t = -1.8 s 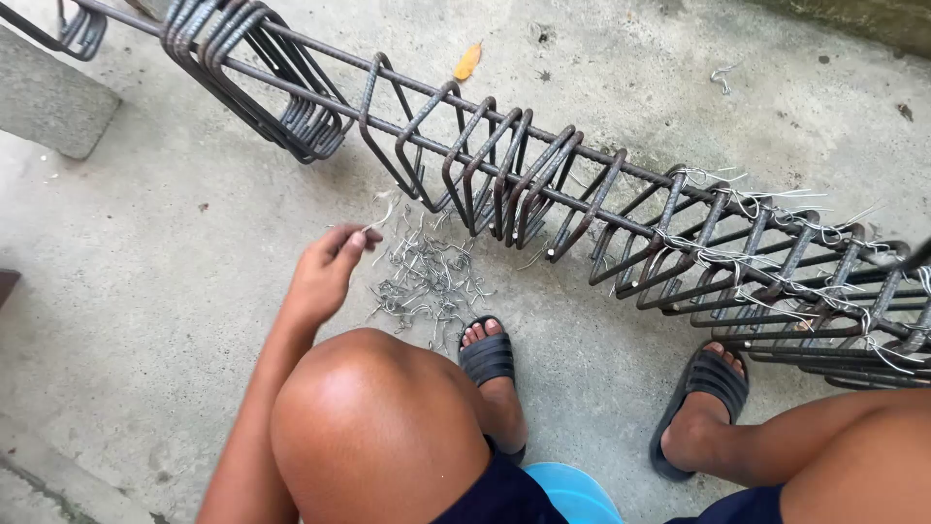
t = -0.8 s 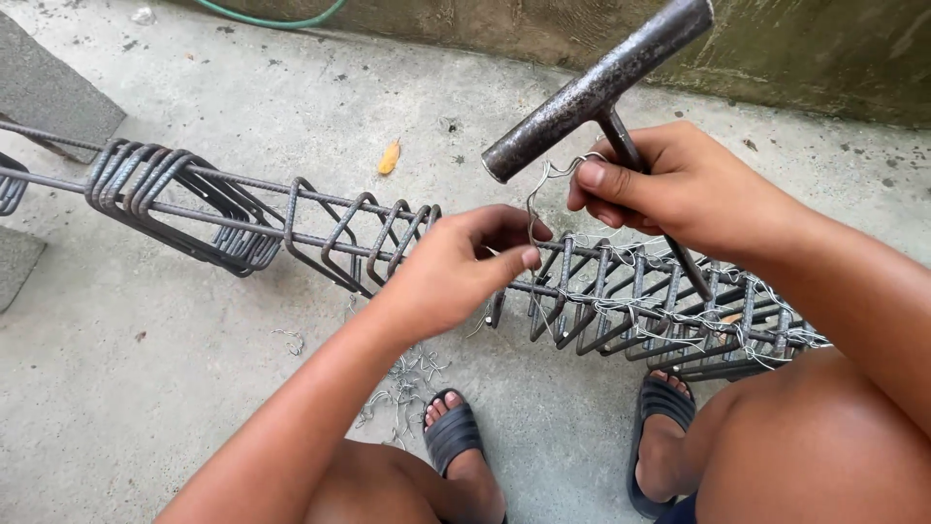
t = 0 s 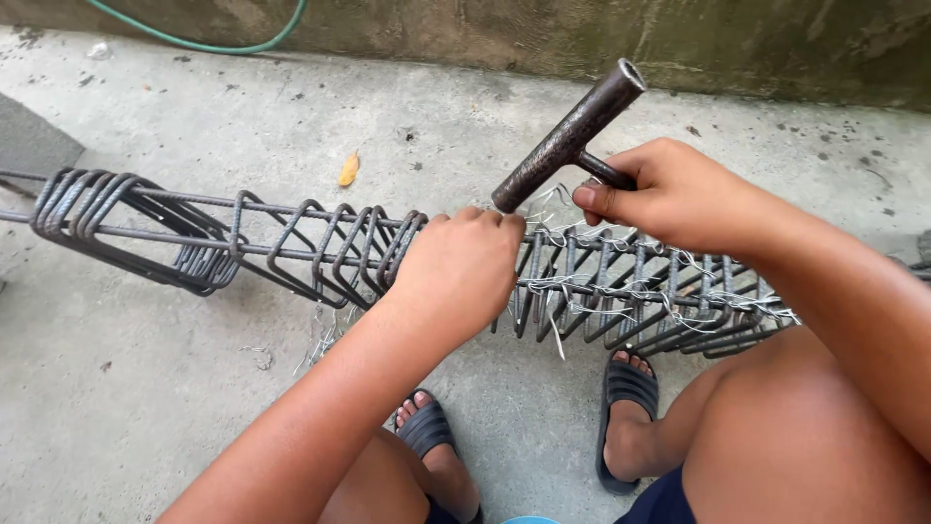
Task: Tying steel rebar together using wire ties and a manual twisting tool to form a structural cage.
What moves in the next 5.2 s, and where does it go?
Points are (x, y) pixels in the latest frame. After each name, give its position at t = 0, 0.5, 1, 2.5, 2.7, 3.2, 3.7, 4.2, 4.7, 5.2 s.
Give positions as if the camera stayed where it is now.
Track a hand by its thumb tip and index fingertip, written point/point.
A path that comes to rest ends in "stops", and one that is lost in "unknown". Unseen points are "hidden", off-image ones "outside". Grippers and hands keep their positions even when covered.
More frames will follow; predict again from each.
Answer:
T-handled steel twisting tool: (592, 164) (606, 156) (568, 173) (625, 273) (622, 290) (634, 287) (649, 333) (597, 312) (575, 313) (592, 281)
bent length of silver tie wire: (544, 201) (561, 187) (544, 196) hidden hidden (549, 414) (550, 368) (551, 321) (528, 303) (509, 288)
left hand: (496, 259)/(502, 237) (540, 184)/(562, 211) (529, 182)/(552, 229) unknown
right hand: (589, 200)/(604, 231) (575, 186)/(595, 222) (551, 205)/(571, 242) (602, 386)/(634, 371) (596, 399)/(620, 385) (596, 406)/(595, 397) (641, 436)/(650, 414) (609, 349)/(621, 333) (599, 323)/(611, 330) (604, 298)/(604, 309)

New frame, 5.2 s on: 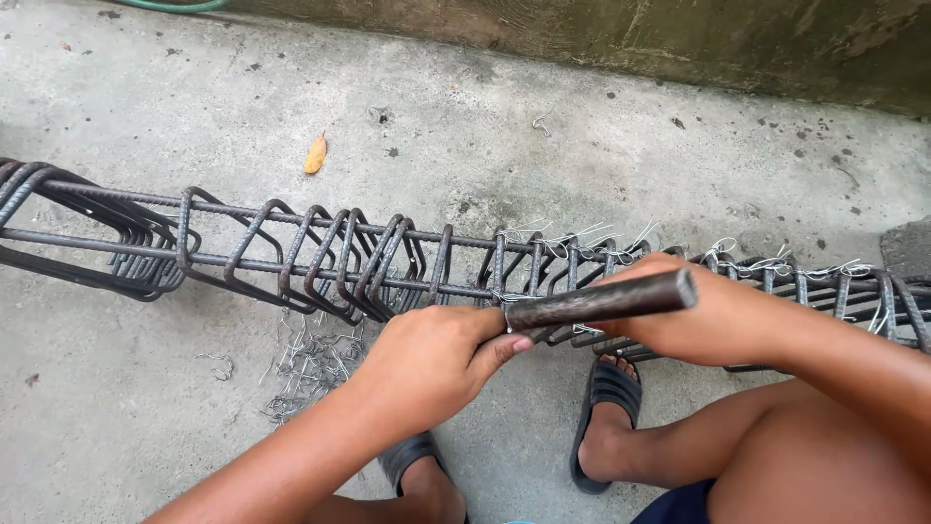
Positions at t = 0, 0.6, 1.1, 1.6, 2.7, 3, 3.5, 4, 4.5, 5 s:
T-handled steel twisting tool: (599, 304) (619, 241) (595, 441) (522, 396) (498, 369) (487, 363) (485, 358) stops
bent length of silver tie wire: (506, 313) (506, 334) (417, 372) (450, 380) (465, 377) stops
left hand: (524, 343)/(490, 350) (473, 344)/(466, 353) (408, 387)/(406, 387) (447, 364)/(461, 374) (466, 382)/(475, 396) stops
right hand: (613, 325)/(612, 336) (621, 272)/(607, 274) (629, 470)/(646, 453) (535, 401)/(547, 396) (499, 377)/(510, 382) (491, 371)/(506, 378) stops

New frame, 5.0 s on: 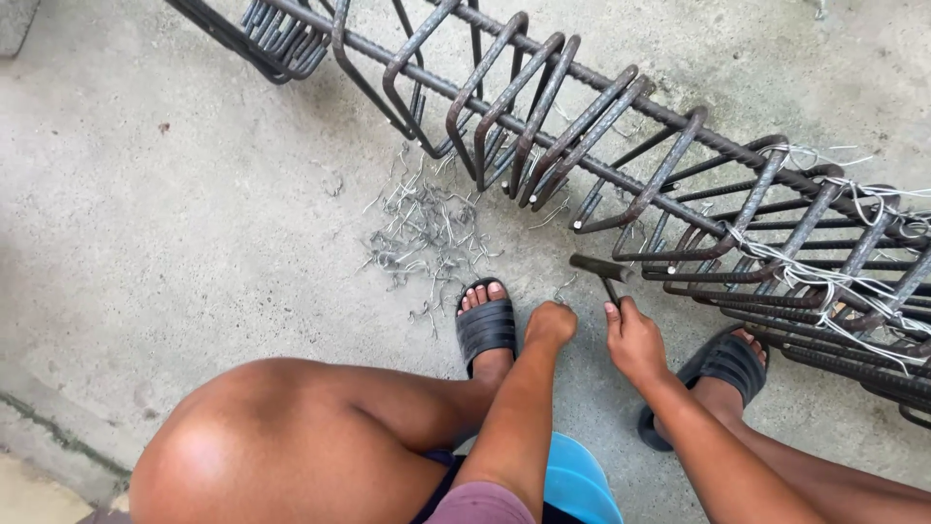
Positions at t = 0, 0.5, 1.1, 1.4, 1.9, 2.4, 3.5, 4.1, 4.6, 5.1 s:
T-handled steel twisting tool: (610, 288) (596, 284) (589, 291) (596, 287) (590, 294) (575, 278) (591, 336) stops
bent length of silver tie wire: (563, 291) (551, 293) (556, 292) (555, 292) (524, 313) (520, 287) (587, 294) (684, 307) (860, 303) outside
left hand: (563, 303)/(558, 317) (555, 302)/(551, 317) (561, 303)/(562, 327) (559, 303)/(558, 320) (532, 286)/(536, 302) (516, 260)/(536, 259) (568, 304)/(589, 293) (558, 367)/(550, 362) (903, 272)/(786, 170) unknown
right hand: (610, 306)/(616, 316) (602, 302)/(612, 312) (599, 308)/(609, 317) (605, 304)/(613, 315) (605, 313)/(607, 303) (538, 314)/(539, 307) (627, 346)/(622, 329) (765, 368)/(762, 344) (817, 409)/(783, 391) outside

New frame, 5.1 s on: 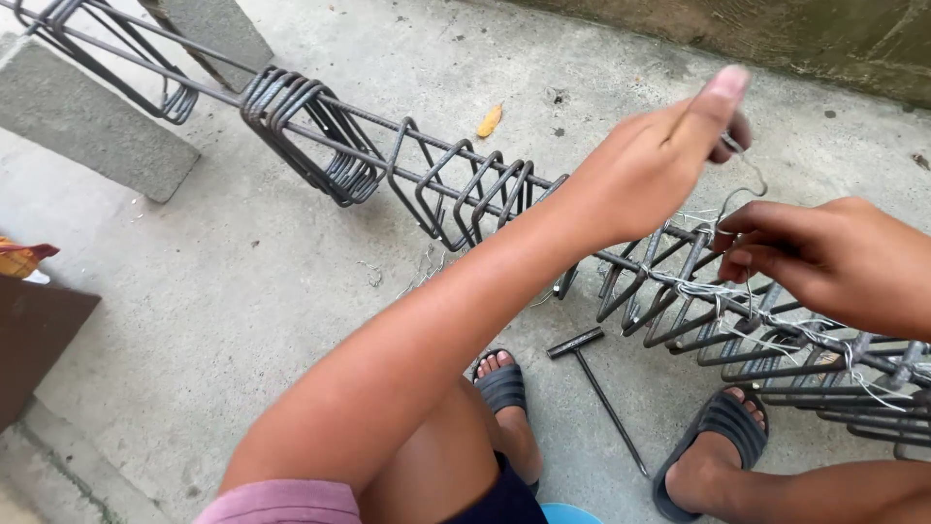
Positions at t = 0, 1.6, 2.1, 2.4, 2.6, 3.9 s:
bent length of silver tie wire: (754, 189) (697, 143) (730, 197) (688, 168) (725, 170) (685, 261)
left hand: (726, 83)/(745, 153) (734, 111)/(756, 180) (735, 219)/(719, 248) (724, 152)/(735, 222) (762, 131)/(782, 199) (684, 263)/(697, 220)

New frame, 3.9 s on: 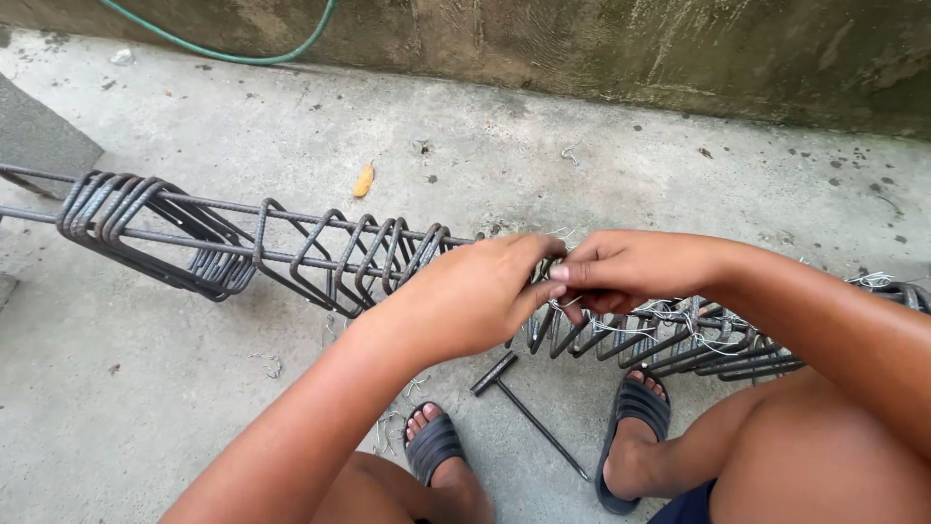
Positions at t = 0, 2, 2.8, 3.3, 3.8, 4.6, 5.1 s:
bent length of silver tie wire: (554, 284) hidden hidden (509, 312) (547, 309) (516, 255) (532, 303)
right hand: (551, 273)/(585, 325) (611, 349)/(647, 344) (544, 317)/(557, 308) (535, 303)/(549, 302) (566, 315)/(563, 326) (566, 229)/(554, 210) (532, 298)/(565, 286)

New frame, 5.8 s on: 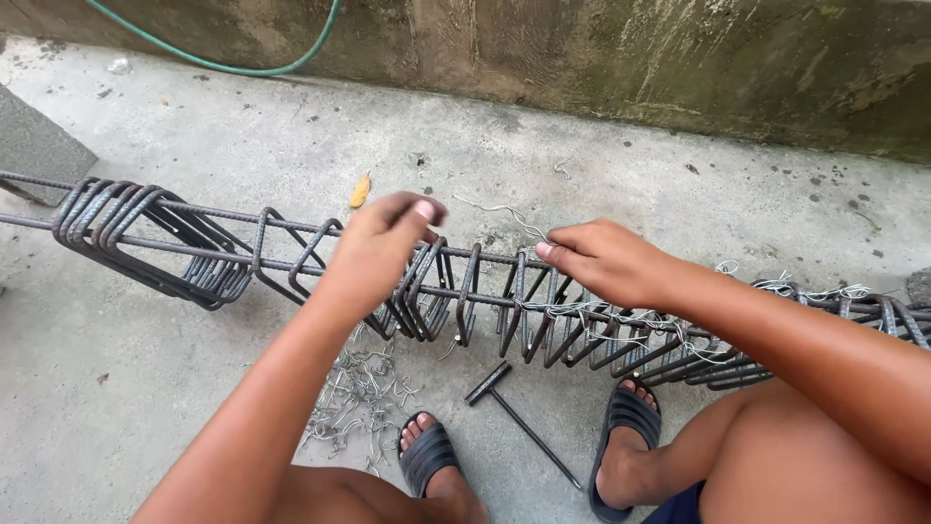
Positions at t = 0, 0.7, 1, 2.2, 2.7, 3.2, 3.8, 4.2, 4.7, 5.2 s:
bent length of silver tie wire: (512, 214) (456, 188) (425, 195) (474, 250) (495, 211) (492, 180) (576, 172) (587, 200) (603, 111) (613, 193)
left hand: (427, 210)/(445, 207) (467, 209)/(469, 200) (431, 221)/(439, 213) (464, 244)/(445, 251) (465, 231)/(461, 227) (480, 178)/(481, 181) (555, 144)/(585, 151) (591, 160)/(615, 193) (607, 120)/(634, 121) (632, 172)/(629, 190)
right hand: (544, 250)/(573, 274) (505, 228)/(499, 219) (537, 199)/(509, 188) (548, 218)/(521, 218) (567, 220)/(542, 202) (577, 212)/(550, 199) (648, 220)/(622, 233) (680, 242)/(663, 262) (676, 192)/(654, 195) (694, 180)/(668, 175)

